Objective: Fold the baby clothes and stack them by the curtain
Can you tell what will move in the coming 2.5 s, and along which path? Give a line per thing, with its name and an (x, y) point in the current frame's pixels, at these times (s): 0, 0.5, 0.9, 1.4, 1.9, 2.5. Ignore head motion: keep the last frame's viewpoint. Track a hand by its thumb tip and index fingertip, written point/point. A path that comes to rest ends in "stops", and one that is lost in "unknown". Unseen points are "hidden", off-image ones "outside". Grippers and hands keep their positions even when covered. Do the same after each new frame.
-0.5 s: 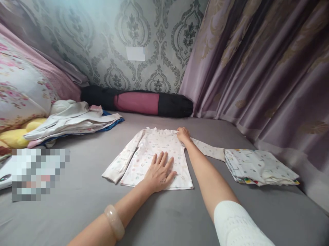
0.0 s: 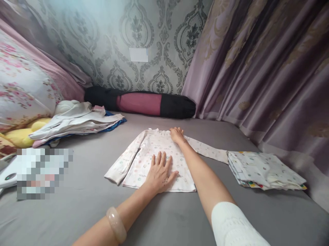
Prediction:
left hand: (177, 173)/(171, 157) (177, 172)/(171, 157) (177, 172)/(171, 157) (158, 162)/(157, 152) (125, 156)/(123, 153) (123, 164)/(121, 161)
right hand: (172, 132)/(169, 132) (174, 136)/(171, 131) (170, 140)/(174, 135) (164, 139)/(169, 133) (153, 140)/(156, 134) (146, 139)/(149, 134)

